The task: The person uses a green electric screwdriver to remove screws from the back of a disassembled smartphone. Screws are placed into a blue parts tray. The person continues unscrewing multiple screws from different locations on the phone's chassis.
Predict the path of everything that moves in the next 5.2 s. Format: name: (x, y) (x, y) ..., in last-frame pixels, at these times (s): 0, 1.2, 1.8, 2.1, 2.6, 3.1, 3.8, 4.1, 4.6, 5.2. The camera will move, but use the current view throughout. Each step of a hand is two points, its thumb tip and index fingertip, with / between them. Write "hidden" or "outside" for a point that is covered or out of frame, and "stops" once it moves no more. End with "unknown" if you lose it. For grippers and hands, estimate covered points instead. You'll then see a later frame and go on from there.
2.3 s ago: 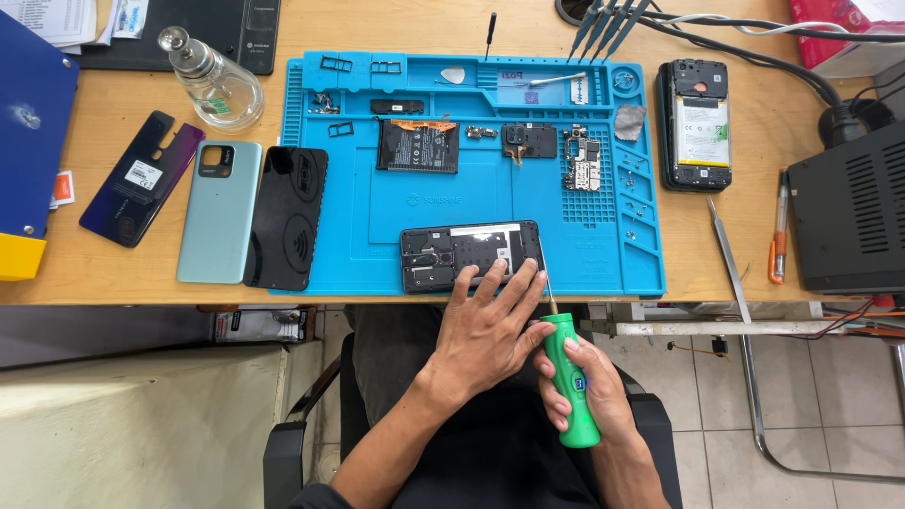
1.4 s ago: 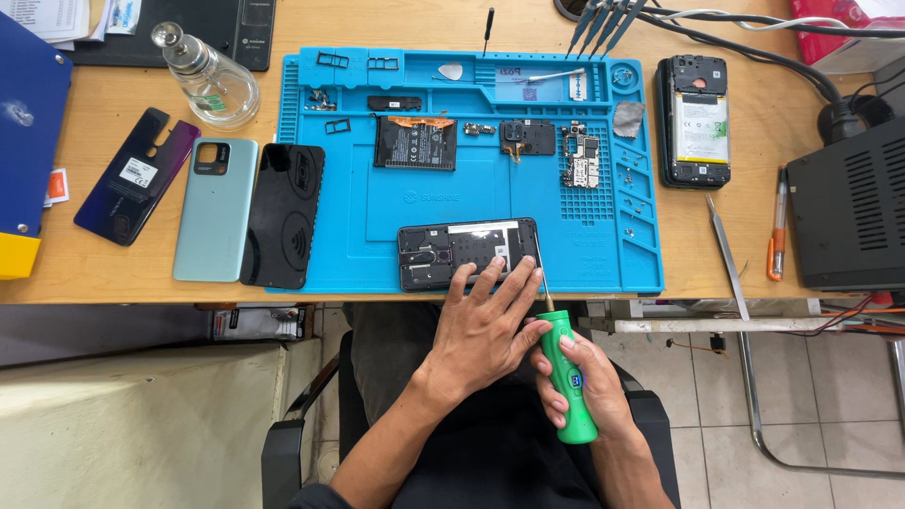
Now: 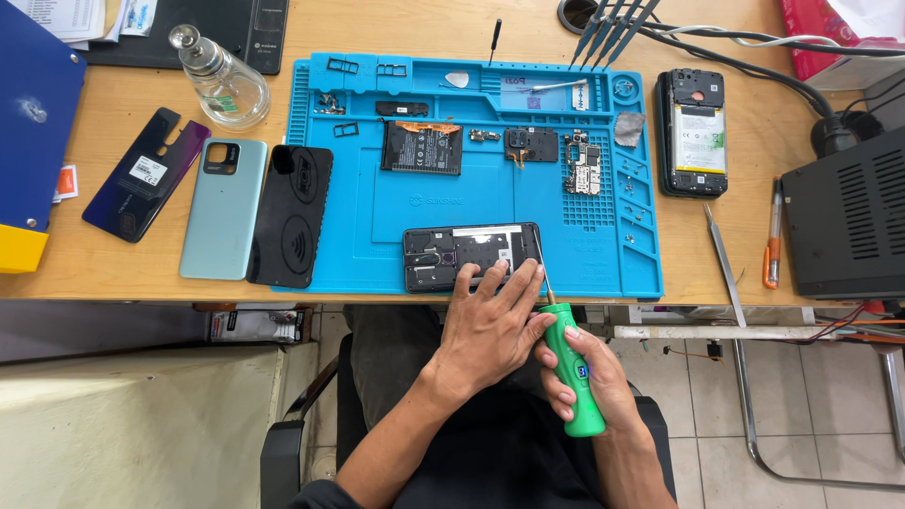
green electric screwdriver: (570, 363) (582, 383) (569, 370) (569, 372) (584, 412) (573, 432) (567, 431) (566, 430) (571, 430) (576, 441)
left hand: (552, 317)/(541, 269) (547, 289)/(510, 231) (542, 288)/(509, 234) (552, 290)/(523, 231) (522, 324)/(524, 284) (494, 322)/(520, 296) (491, 323)/(522, 297) stops
right hand: (567, 329)/(542, 329) (578, 353)/(542, 335) (567, 337)/(532, 325) (565, 337)/(532, 324) (576, 383)/(539, 365) (562, 403)/(526, 389) (556, 399)/(522, 385) (557, 400)/(524, 386) (561, 397)/(525, 383) (574, 406)/(527, 391)

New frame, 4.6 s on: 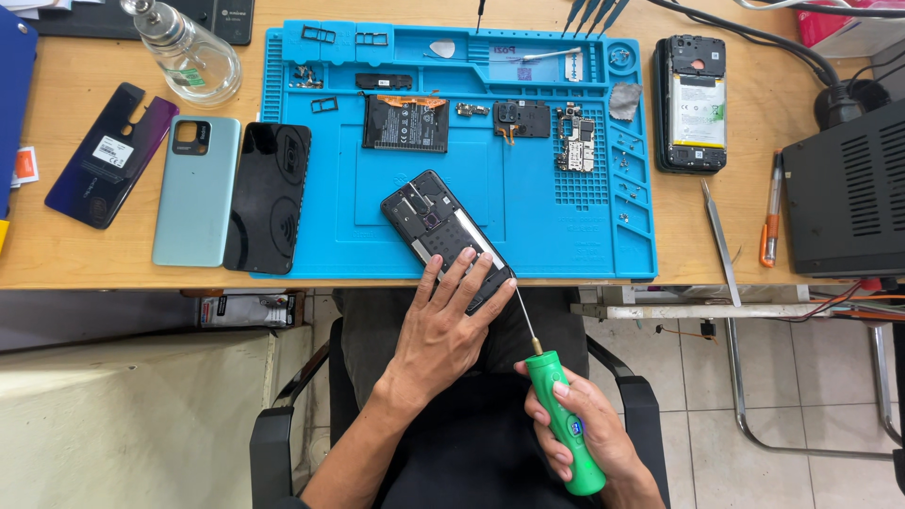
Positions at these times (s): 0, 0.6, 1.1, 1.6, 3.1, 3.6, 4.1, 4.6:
green electric screwdriver: (561, 416) (566, 427) (559, 427) (554, 426) (561, 402) (544, 397) stops
left hand: (485, 308)/(513, 281) (480, 310)/(518, 285) (482, 306)/(516, 285) (484, 308)/(515, 285) (436, 304)/(489, 289) (483, 315)/(494, 278) stops
right hand: (551, 384)/(515, 369) (565, 391)/(517, 377) (553, 394)/(511, 377) (546, 392)/(509, 373) (551, 379)/(515, 362) (531, 371)/(501, 358) (526, 369)/(497, 358) (525, 366)/(496, 355)

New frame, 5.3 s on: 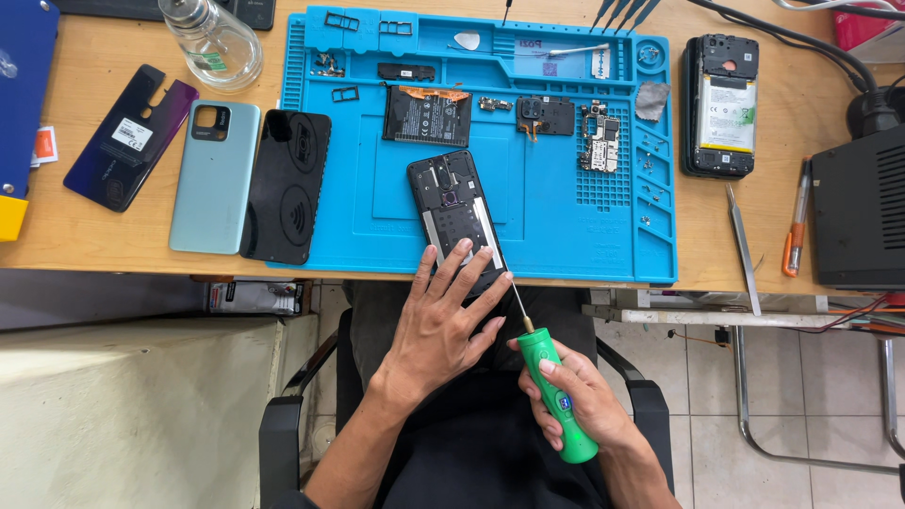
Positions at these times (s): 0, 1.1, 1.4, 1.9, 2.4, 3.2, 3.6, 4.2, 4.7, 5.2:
green electric screwdriver: (554, 389) (553, 385) (554, 386) (553, 386) (551, 383) (551, 381) (549, 379) (549, 376) stops
right hand: (539, 362)/(509, 349) (538, 359)/(508, 343) (536, 360)/(507, 346) (537, 358)/(507, 345) (536, 355)/(507, 341) (533, 353)/(506, 339) (532, 352)/(505, 337) (531, 349)/(504, 334) (530, 344)/(502, 331) (529, 342)/(501, 328)

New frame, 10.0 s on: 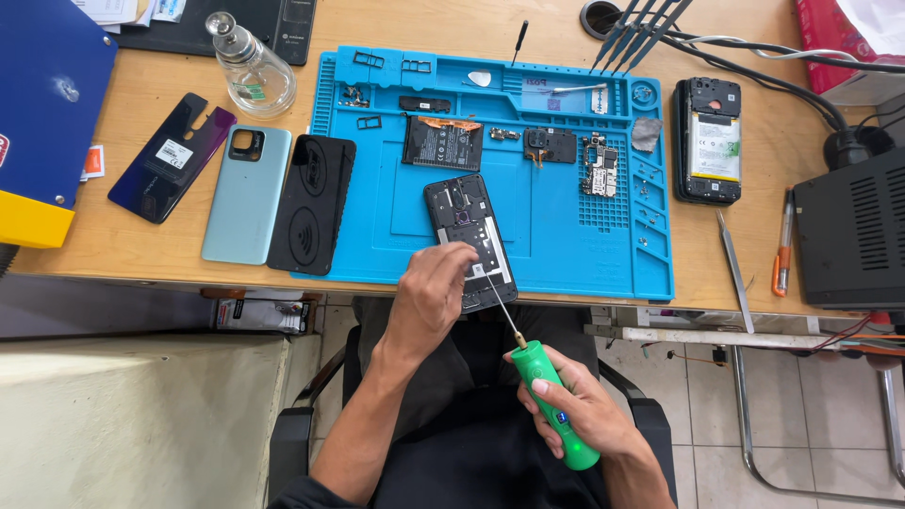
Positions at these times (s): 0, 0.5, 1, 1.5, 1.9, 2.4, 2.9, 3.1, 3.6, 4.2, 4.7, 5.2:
green electric screwdriver: (550, 399) (570, 404) (565, 402) (554, 382) (550, 378) (549, 375) (546, 370) (544, 368) (543, 369) (543, 364) stops
left hand: (466, 267)/(476, 255) (358, 114)/(352, 108) (331, 78)/(325, 58) (523, 331)/(521, 291) (526, 336)/(526, 296) (527, 334)/(522, 295) (523, 329)/(522, 294) (521, 328)/(519, 291) (522, 324)/(519, 289) (523, 318)/(519, 288) stops
right hand: (531, 382)/(505, 361) (553, 384)/(528, 358) (552, 377)/(523, 357) (542, 355)/(516, 344) (537, 350)/(518, 352) (535, 346)/(516, 347) (531, 341)/(516, 342) (530, 342)/(515, 343) (528, 340)/(513, 341) (529, 335)/(514, 338) (530, 331)/(513, 334) (529, 328)/(512, 330)

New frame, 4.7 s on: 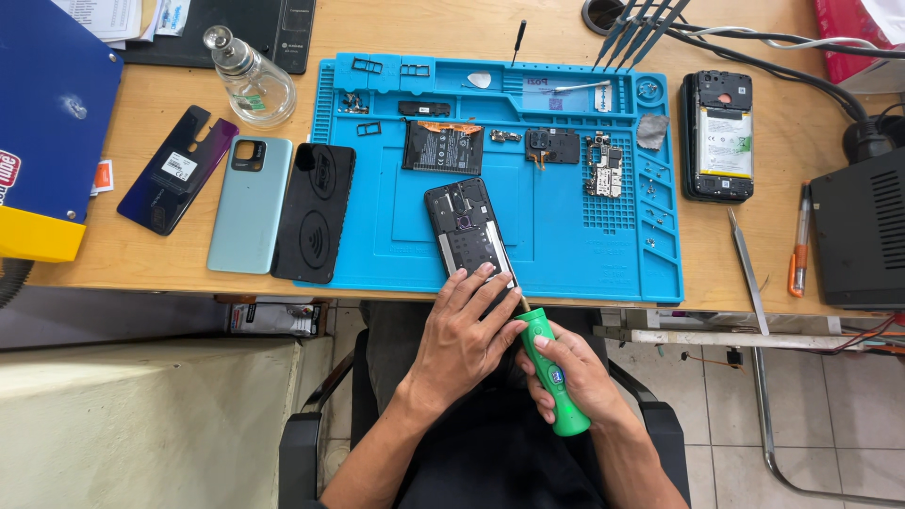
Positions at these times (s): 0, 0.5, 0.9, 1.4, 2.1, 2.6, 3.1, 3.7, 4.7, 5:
green electric screwdriver: (550, 366) (549, 364) (550, 363) (546, 360) (544, 359) (546, 357) (550, 356) (559, 351) stops
left hand: (524, 322)/(520, 289) (525, 318)/(521, 289) (524, 317)/(520, 288) (524, 315)/(518, 284) (522, 311)/(516, 282) (524, 311)/(518, 281) (525, 311)/(519, 280) (535, 307)/(522, 279) stops
right hand: (534, 337)/(517, 339) (533, 334)/(516, 335) (533, 334)/(518, 337) (530, 331)/(513, 333) (530, 328)/(515, 331) (531, 326)/(516, 333) (533, 325)/(518, 329) (541, 322)/(517, 320) (543, 312)/(527, 328) (542, 311)/(527, 327)

